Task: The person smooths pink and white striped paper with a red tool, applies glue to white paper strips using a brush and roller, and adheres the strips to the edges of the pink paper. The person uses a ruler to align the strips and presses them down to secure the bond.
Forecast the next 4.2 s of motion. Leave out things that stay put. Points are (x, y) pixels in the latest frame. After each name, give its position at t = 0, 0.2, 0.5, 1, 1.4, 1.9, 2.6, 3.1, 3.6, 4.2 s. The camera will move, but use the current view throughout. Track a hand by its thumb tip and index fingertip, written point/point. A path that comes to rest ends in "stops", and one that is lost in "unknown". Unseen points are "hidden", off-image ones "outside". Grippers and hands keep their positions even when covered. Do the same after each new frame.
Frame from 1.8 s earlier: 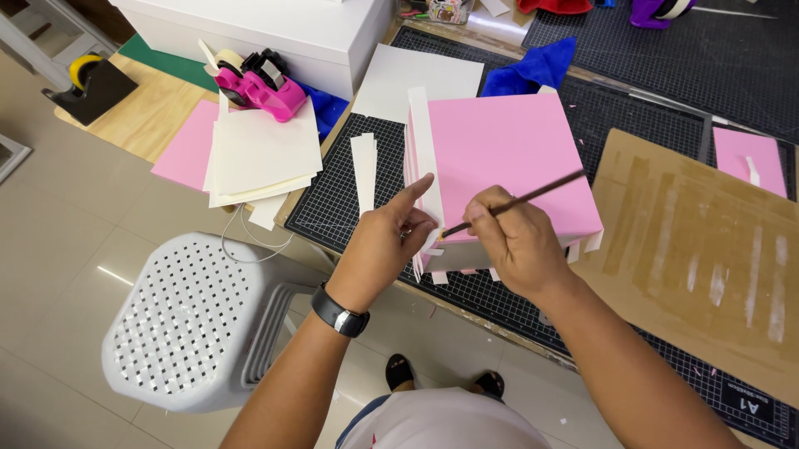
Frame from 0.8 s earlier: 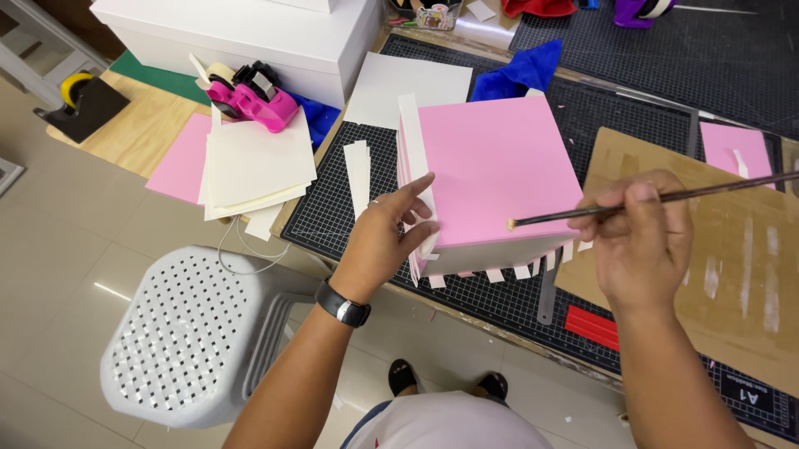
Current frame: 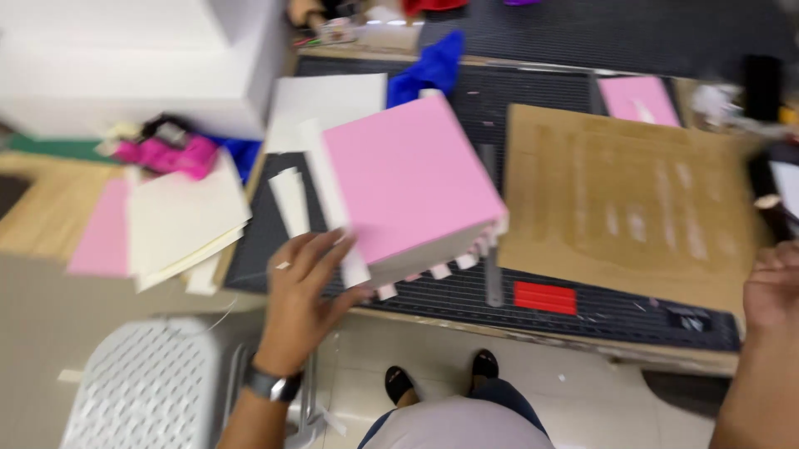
red plastic smoothing tool: (544, 298) (544, 298) (544, 298) (544, 298) (537, 305) (492, 247) (359, 265) (357, 279) (399, 234) (551, 99)
left hand: (366, 287)/(352, 238) (354, 280)/(357, 249) (370, 268)/(378, 239) (355, 281)/(360, 261) (359, 285)/(364, 263) (334, 240)/(333, 210) (350, 218)/(354, 201) (350, 218)/(354, 201) (351, 224)/(356, 203) (375, 297)/(347, 205)
right hand: outside outside outside outside (538, 319)/(540, 289) (492, 256)/(485, 224) (367, 259)/(354, 250) (364, 271)/(351, 262) (402, 248)/(389, 221) (547, 88)/(549, 77)

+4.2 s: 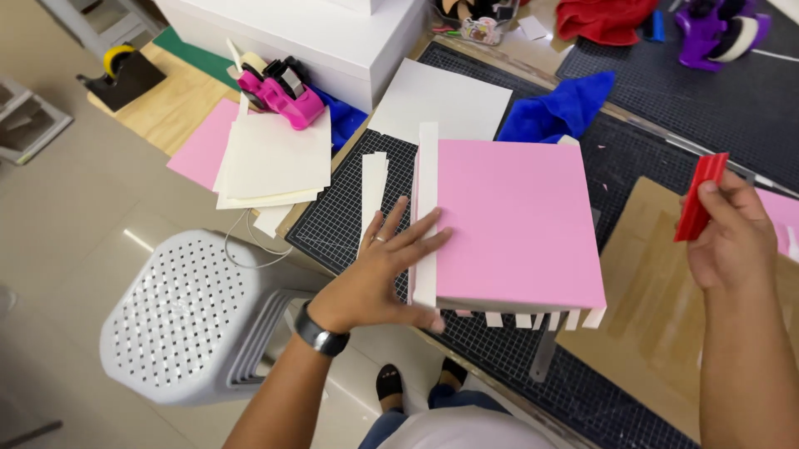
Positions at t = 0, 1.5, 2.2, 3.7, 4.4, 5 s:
red plastic smoothing tool: (700, 197) (657, 235) (629, 255) stops
steel ruler: (544, 352) (544, 352) (544, 352) (535, 339) (523, 365) (609, 309)
blue microfiber cloth: (558, 110) (546, 128) stops
left hand: (437, 329)/(448, 228) (562, 130)/(557, 135) (644, 43)/(657, 30) (398, 132)/(396, 113) (430, 202)/(396, 113) (414, 300)/(405, 183)
right hand: (702, 184)/(710, 173) (656, 230)/(675, 216) (560, 269)/(575, 271) (535, 365)/(552, 356) (515, 410)/(536, 415) (586, 416)/(599, 413)

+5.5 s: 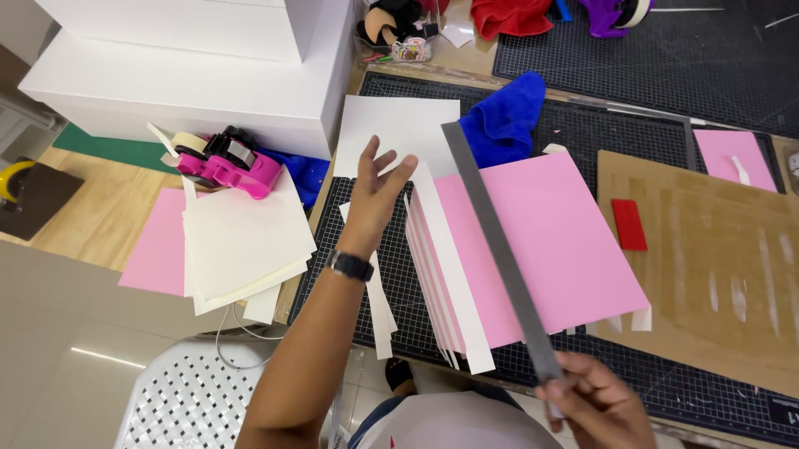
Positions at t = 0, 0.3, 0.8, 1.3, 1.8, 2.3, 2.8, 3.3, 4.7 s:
steel ruler: (502, 256) (481, 259) (473, 267) stops
left hand: (410, 163)/(375, 138) (430, 151)/(400, 134) (441, 162)/(414, 131) (440, 165)/(415, 132) (442, 164)/(417, 133) (442, 165)/(418, 132) (443, 165)/(419, 133) (443, 164)/(420, 134) (440, 158)/(418, 133)
right hand: (557, 395)/(552, 357) (522, 379)/(521, 350) (510, 388)/(507, 352) stops

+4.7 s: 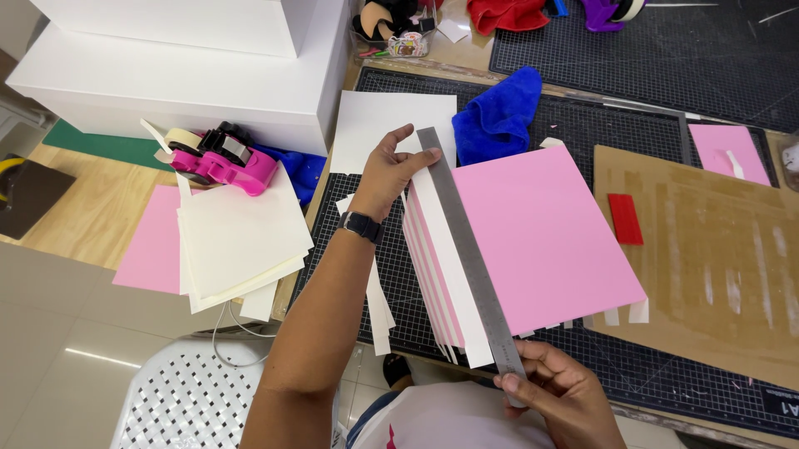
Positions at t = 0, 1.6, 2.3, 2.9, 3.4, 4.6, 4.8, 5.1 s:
red plastic smoothing tool: (624, 218) (624, 218) (624, 218) (624, 218) (568, 206) (558, 212) stops
white paper strip: hidden (349, 239) (469, 347) (782, 363) (731, 316) (623, 237) stops
left hand: (435, 152)/(413, 128) (357, 230)/(355, 191) (541, 282)/(548, 279) (791, 269)/(763, 248) (579, 232)/(584, 205) (630, 290)/(643, 285) stops
right hand: (507, 379)/(501, 346) (599, 377)/(578, 356) outside/(792, 394) outside (772, 351)/(760, 350) (640, 294)/(643, 292) stops

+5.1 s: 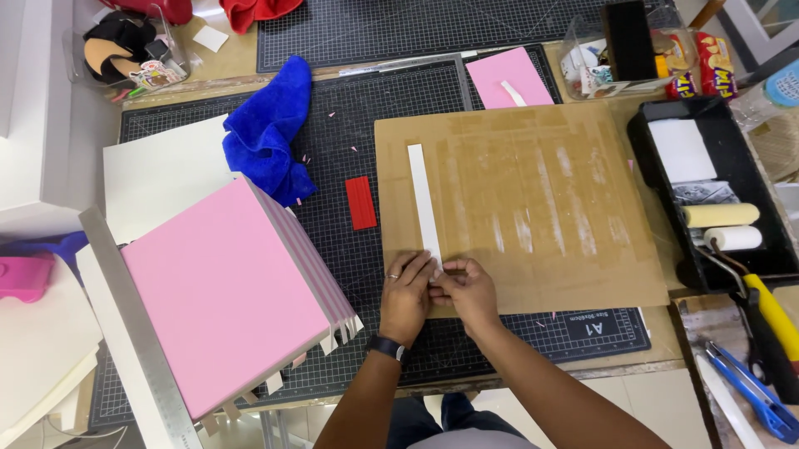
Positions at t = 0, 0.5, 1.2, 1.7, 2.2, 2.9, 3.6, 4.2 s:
small glue roller with yellow handle: (750, 281) (750, 281) (750, 284) (756, 225) (738, 203) (722, 196) (732, 189) (726, 196)
left hand: (427, 274)/(437, 261) (434, 281)/(437, 263) (441, 281)/(443, 263) stops
right hand: (435, 273)/(444, 267) (660, 289)/(667, 284) (779, 302)/(773, 284) (787, 242)/(782, 221) (766, 210)/(755, 202) (752, 199)/(740, 195) (760, 199)/(755, 198) (754, 197)/(749, 193)

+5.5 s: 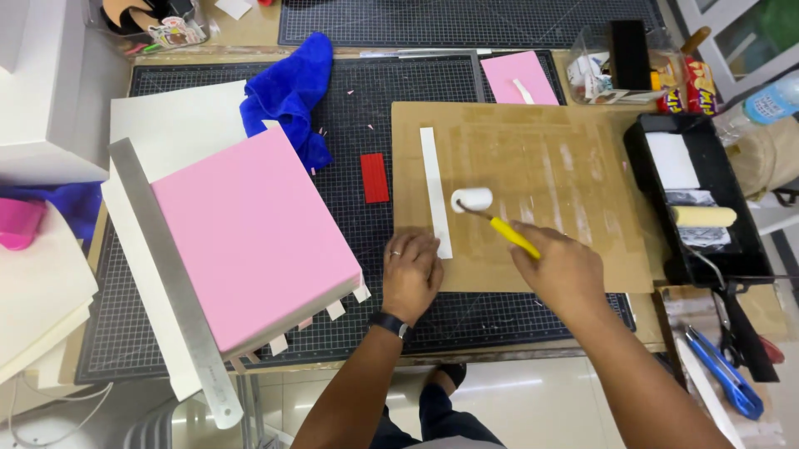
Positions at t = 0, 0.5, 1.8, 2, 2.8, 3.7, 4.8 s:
white paper strip: (436, 192) (436, 192) (436, 192) (436, 192) (436, 192) (441, 213) (448, 201)
small glue roller with yellow handle: (496, 222) (462, 251) (444, 184) (440, 163) (439, 162) (445, 197) (452, 195)
left hand: (439, 262)/(440, 243) (448, 276)/(451, 256) (443, 277)/(445, 255) (441, 278)/(444, 255) (439, 275)/(441, 252) (443, 275)/(444, 254) (445, 160)/(443, 137)
right hand: (515, 251)/(512, 230) (473, 274)/(473, 261) (451, 199)/(452, 191) (445, 178)/(447, 168) (444, 177)/(447, 164) (451, 217)/(454, 202) (460, 223)/(456, 200)

